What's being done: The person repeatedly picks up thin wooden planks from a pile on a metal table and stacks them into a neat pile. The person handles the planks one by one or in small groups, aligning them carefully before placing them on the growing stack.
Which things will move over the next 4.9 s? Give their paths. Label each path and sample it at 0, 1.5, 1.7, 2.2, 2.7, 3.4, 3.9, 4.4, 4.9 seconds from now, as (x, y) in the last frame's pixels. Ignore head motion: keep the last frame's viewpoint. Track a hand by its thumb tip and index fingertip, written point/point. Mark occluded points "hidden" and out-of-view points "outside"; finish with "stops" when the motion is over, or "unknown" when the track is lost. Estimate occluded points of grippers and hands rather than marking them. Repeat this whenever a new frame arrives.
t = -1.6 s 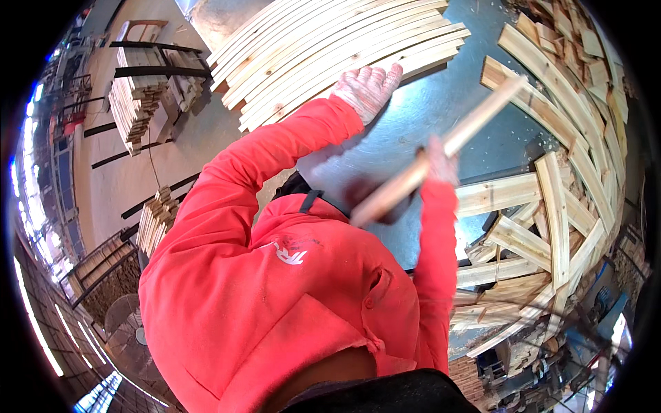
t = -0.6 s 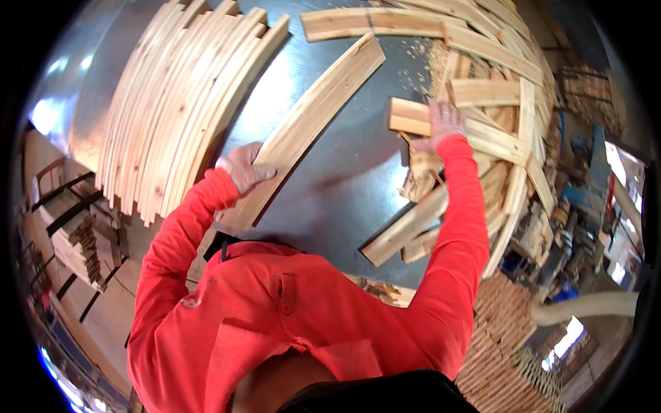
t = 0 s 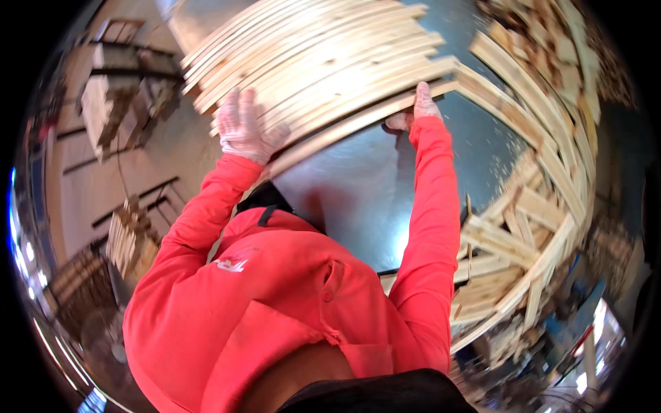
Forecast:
bundle of pale planks on edge: (310, 62) (310, 62) (310, 62) (310, 62) (322, 62) outside (343, 1) outside outside
flat pale plank: hidden (101, 128) (83, 125) hidden hidden hidden hidden hidden hidden
left hand: (280, 124)/(254, 91) (121, 125)/(123, 130) (99, 123)/(98, 131) (94, 76)/(95, 76) outside unknown
right hand: (428, 85)/(413, 92) (171, 134)/(166, 112) (193, 92)/(203, 77) (286, 111)/(315, 104) (433, 91)/(433, 82) outside (393, 28)/(415, 31) (311, 0)/outside outside

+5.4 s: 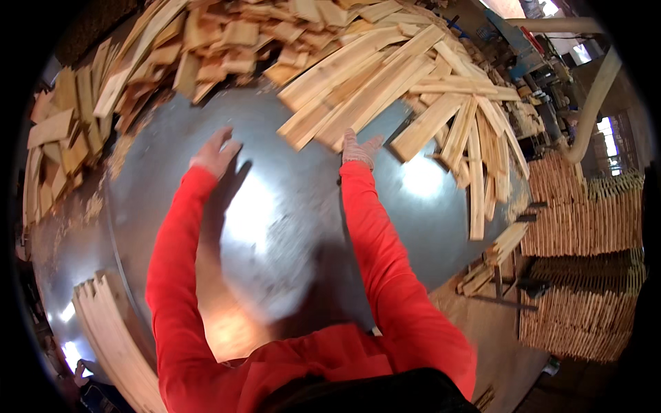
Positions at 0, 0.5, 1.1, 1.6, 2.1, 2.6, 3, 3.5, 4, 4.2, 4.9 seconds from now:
yellowish wide plank: (333, 67) (341, 71) (326, 205) (314, 233) (266, 243) (241, 239) (251, 231) hidden hidden hidden hidden
pinkish long plank: (377, 91) (352, 112) (392, 204) (328, 211) (310, 218) (278, 241) (269, 227) hidden hidden hidden hidden
pale pine plank: hidden hidden (441, 108) (441, 108) (441, 108) (356, 110) (319, 125) (277, 224) hidden hidden hidden
narrow pale plank: hidden hidden (402, 121) (402, 121) (402, 121) (402, 121) (402, 121) (402, 121) (373, 128) (343, 219) (284, 290)
tan pine plank: hidden hidden hidden hidden (403, 210) (403, 210) (403, 210) (403, 210) (403, 210) (403, 210) (303, 299)
stack of pale planks on edge: hidden hidden hidden hidden hidden hidden (261, 232) (265, 235) (266, 239) (266, 241) (267, 270)
left hand: (232, 144)/(224, 129) (298, 86)/(263, 78) (339, 284)/(331, 275) (338, 281)/(340, 273) (304, 313)/(283, 312) (298, 318)/(279, 312) (309, 311)/(261, 305) (310, 308)/(258, 301) (303, 308)/(253, 299) (303, 308)/(255, 298) (298, 328)/(249, 321)
right hand: (342, 132)/(380, 138) (368, 107)/(377, 108) (417, 222)/(413, 212) (350, 262)/(359, 219) (324, 277)/(337, 226) (332, 150)/(361, 139) (291, 217)/(304, 192) (307, 290)/(301, 254) (364, 185)/(386, 152) (332, 291)/(337, 250) (293, 291)/(293, 264)

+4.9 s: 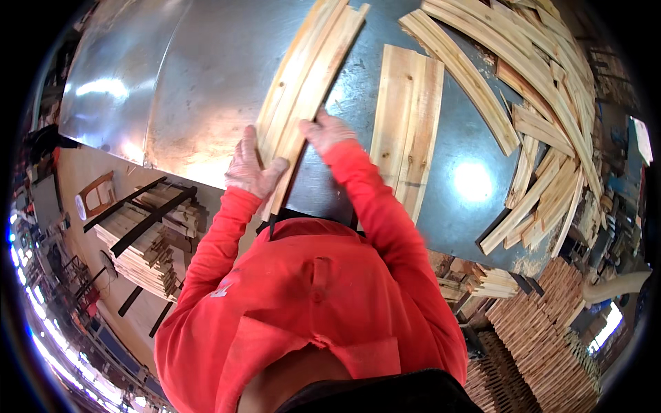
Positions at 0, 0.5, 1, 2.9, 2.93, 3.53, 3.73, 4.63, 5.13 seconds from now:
wide knotted plank: (393, 119) (410, 105) (313, 84) hidden hidden hidden hidden hidden hidden
plank with brown edge: (424, 134) (424, 134) (432, 106) hidden hidden hidden hidden hidden hidden
stack of pale planks on edge: (299, 93) (290, 83) (295, 80) (292, 96) stops
long reddish plank: hidden hidden hidden (486, 105) (483, 113) (363, 99) (352, 78) hidden hidden
long striped plank: (465, 77) (465, 77) (465, 77) (465, 77) (465, 77) (465, 77) (465, 86) (369, 74) hidden
long pale plank: hidden hidden hidden hidden hidden hidden hidden (442, 9) (469, 27)
left hand: (284, 163)/(246, 126) (280, 164)/(246, 127) (285, 173)/(248, 133) (337, 148)/(326, 111) (364, 161)/(345, 119) (360, 141)/(341, 124) (336, 148)/(315, 118) (406, 119)/(402, 98) (384, 95)/(368, 70)
right hand: (309, 125)/(326, 108) (399, 175)/(426, 146) (413, 148)/(451, 136) (496, 120)/(475, 103) (498, 116)/(468, 99) (350, 186)/(360, 154) (428, 128)/(460, 101) (471, 43)/(482, 39) (501, 78)/(504, 79)

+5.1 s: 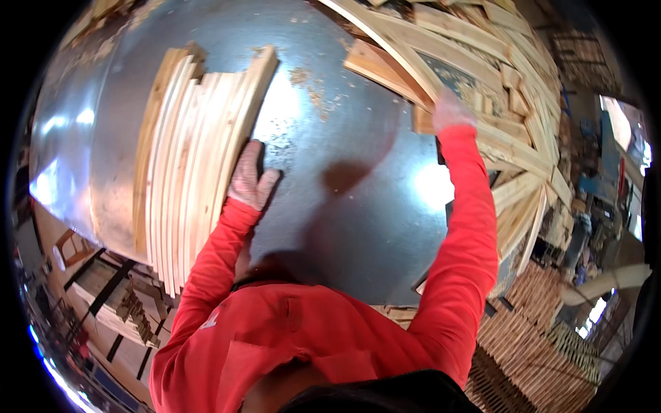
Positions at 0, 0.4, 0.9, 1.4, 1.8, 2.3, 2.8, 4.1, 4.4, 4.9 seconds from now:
long pale plank: (387, 46) (287, 89) (277, 90) (253, 163) (230, 177) hidden hidden hidden hidden hidden
orange-tinted plank: (384, 72) (384, 72) (389, 149) (282, 165) (236, 183) hidden hidden hidden hidden hidden
slim pale plank: hidden (159, 171) (159, 171) (159, 171) (159, 171) (159, 171) (106, 317) hidden hidden hidden
orange-brown plank: (148, 145) (148, 145) (148, 145) (148, 145) (148, 145) (148, 145) (148, 145) (164, 115) hidden hidden
wide plank with small knots: hidden hidden hidden hidden hidden hidden hidden (552, 197) (552, 197) (503, 138)
left hand: (271, 171)/(252, 145) (247, 161)/(277, 160) (268, 138)/(291, 145) (242, 263)/(226, 249) (149, 263)/(138, 266) (169, 253)/(166, 247) (128, 336)/(125, 336) (157, 183)/(150, 173) (166, 187)/(135, 168) (415, 154)/(424, 104)
right hand: (424, 107)/(429, 107) (303, 174)/(309, 164) (399, 161)/(399, 113) (290, 103)/(309, 107) (259, 76)/(269, 56) (163, 33)/(165, 24) (94, 116)/(89, 84) (212, 229)/(246, 191) (405, 146)/(428, 143) (460, 110)/(470, 120)

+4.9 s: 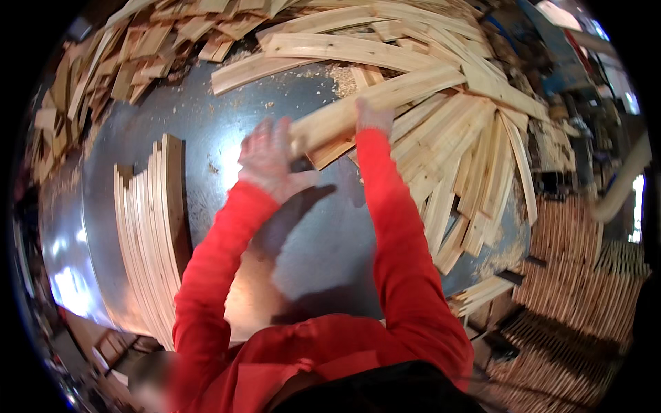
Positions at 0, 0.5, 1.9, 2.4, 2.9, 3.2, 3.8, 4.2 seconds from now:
wide plank with small knots: (372, 103) (314, 153) (216, 116) (231, 120) (172, 247) (190, 272) hidden hidden
smooth pale plank: (346, 50) (341, 58) (223, 116) (232, 128) (230, 177) hidden hidden hidden
pale pinkish plank: (258, 70) (258, 70) (279, 162) (284, 174) (256, 164) hidden hidden hidden
long knotted plank: hidden hidden (312, 27) (355, 80) (341, 142) (251, 216) hidden hidden
pair of pale planks: hidden hidden hidden hidden (429, 107) (429, 107) (355, 171) (297, 206)
left hand: (302, 173)/(282, 124) (293, 222)/(283, 208) (293, 193)/(297, 183) (283, 193)/(286, 183) (263, 206)/(220, 196) (258, 244)/(214, 240) (217, 276)/(185, 267) (304, 237)/(306, 229)
right hand: (357, 104)/(382, 107) (400, 91)/(401, 56) (324, 35)/(308, 13) (311, 141)/(294, 121) (346, 164)/(345, 159) (261, 242)/(265, 222) (360, 171)/(332, 166) (299, 223)/(324, 183)

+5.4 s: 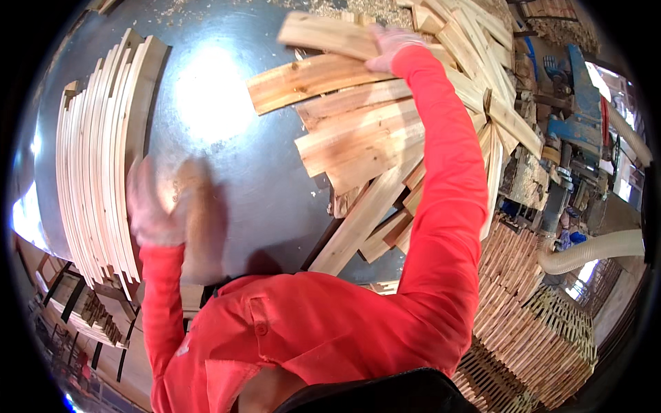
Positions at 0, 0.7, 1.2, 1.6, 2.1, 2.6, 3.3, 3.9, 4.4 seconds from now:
light pine plank: (346, 39) (358, 65) (221, 172) (215, 196) (201, 206) hidden hidden hidden hidden
bunch of wide pinkish planks: (362, 134) (391, 119) (320, 148) (229, 189) (212, 175) (137, 204) hidden hidden hidden
orange knotted plank: (315, 80) (315, 80) (315, 80) (315, 80) (315, 80) (294, 146) (176, 175) hidden hidden
rough split plank: hidden hidden hidden hidden hidden (320, 85) (320, 85) (320, 85) (255, 156)
pale planed plank: hidden hidden hidden hidden hidden (440, 101) (440, 101) (347, 38) (189, 209)
left hand: (190, 191)/(149, 160) (308, 94)/(295, 47) (218, 165)/(222, 159) (210, 141)/(220, 139) (215, 151)/(197, 140) (167, 199)/(135, 182) (190, 218)/(164, 206) (190, 231)/(155, 209) (202, 210)/(190, 194)
right hand: (365, 67)/(367, 31) (373, 114)/(408, 140) (314, 158)/(350, 134) (230, 150)/(254, 122) (246, 131)/(290, 93) (284, 141)/(297, 111) (269, 120)/(252, 90) (344, 81)/(343, 27) (237, 192)/(262, 146)

